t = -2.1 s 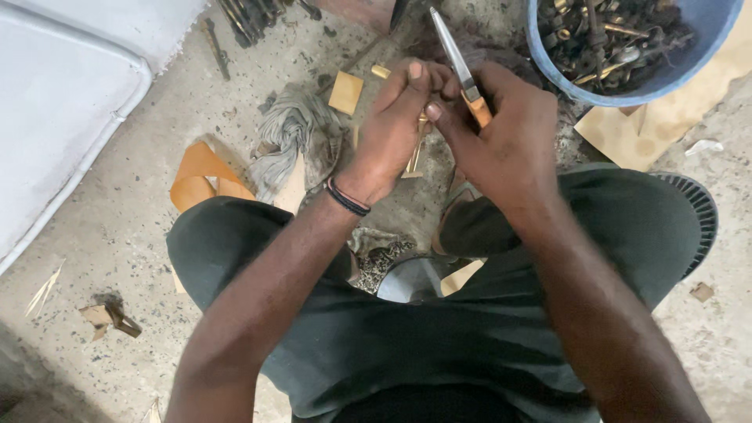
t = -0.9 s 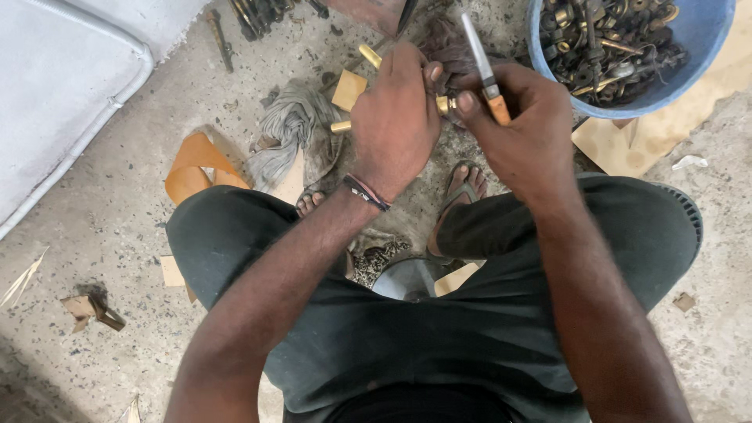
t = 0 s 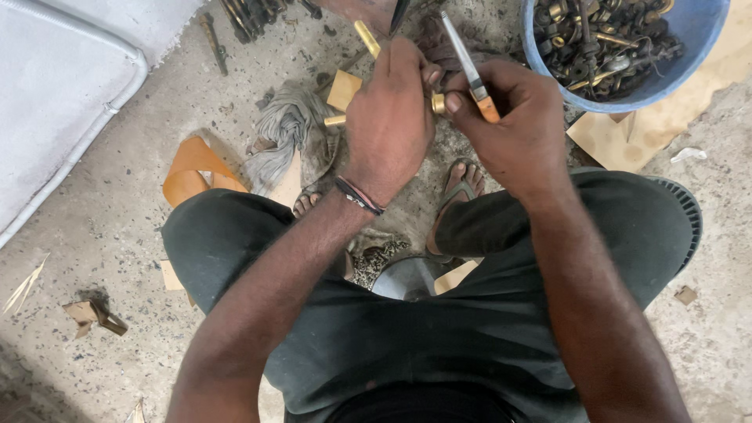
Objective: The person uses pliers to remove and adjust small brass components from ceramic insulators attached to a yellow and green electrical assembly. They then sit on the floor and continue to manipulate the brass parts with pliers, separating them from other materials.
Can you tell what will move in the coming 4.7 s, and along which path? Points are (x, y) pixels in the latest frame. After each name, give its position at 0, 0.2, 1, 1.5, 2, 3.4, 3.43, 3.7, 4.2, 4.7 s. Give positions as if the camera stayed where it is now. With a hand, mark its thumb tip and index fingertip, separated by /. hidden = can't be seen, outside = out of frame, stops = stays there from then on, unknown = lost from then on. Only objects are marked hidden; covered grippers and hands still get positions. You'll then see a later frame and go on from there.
orange-handled needle-nose pliers: (476, 85) (477, 89) (499, 80) (501, 76) (501, 72) (449, 102) (449, 102) (448, 103) (454, 101) (462, 100)
brass stem assembly: (409, 96) (410, 96) (418, 98) (425, 102) (424, 103) (438, 106) (438, 106) (434, 111) stops
left hand: (433, 70)/(413, 67) (434, 71)/(414, 70) (433, 66)/(412, 66) (429, 67)/(413, 72) (425, 64)/(410, 75) (416, 67)/(445, 81) (416, 67)/(444, 80) (412, 65)/(438, 79) (418, 75)/(439, 82) (415, 78)/(438, 91)
right hand: (450, 100)/(454, 87) (452, 100)/(457, 82) (455, 100)/(469, 75) (453, 97)/(468, 74) (457, 102)/(471, 81) (443, 116)/(457, 89) (443, 116)/(457, 89) (440, 119)/(455, 92) (441, 116)/(461, 94) (444, 114)/(462, 92)

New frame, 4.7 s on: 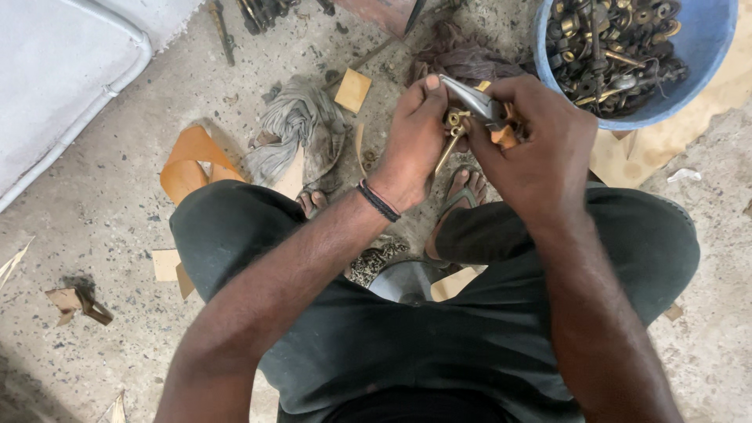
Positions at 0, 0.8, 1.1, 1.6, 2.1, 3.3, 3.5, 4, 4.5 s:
orange-handled needle-nose pliers: (486, 109) (474, 118) (466, 122) (478, 107) (477, 108) (475, 101) (484, 93) (472, 101) (469, 102)
brass stem assembly: (456, 121) (457, 129) (456, 135) (455, 119) (448, 107) (454, 94) (454, 100) (454, 95) (451, 94)
left hand: (436, 83)/(458, 98) (443, 89)/(460, 108) (446, 85)/(464, 109) (452, 98)/(472, 97) (452, 84)/(475, 76) (444, 82)/(466, 65) (448, 83)/(469, 76) (441, 85)/(464, 60) (440, 86)/(461, 67)
right hand: (467, 122)/(489, 101) (459, 133)/(479, 106) (458, 141)/(477, 107) (471, 124)/(480, 97) (471, 117)/(488, 99) (464, 109)/(487, 101) (469, 102)/(493, 98) (467, 115)/(488, 102) (467, 110)/(485, 97)

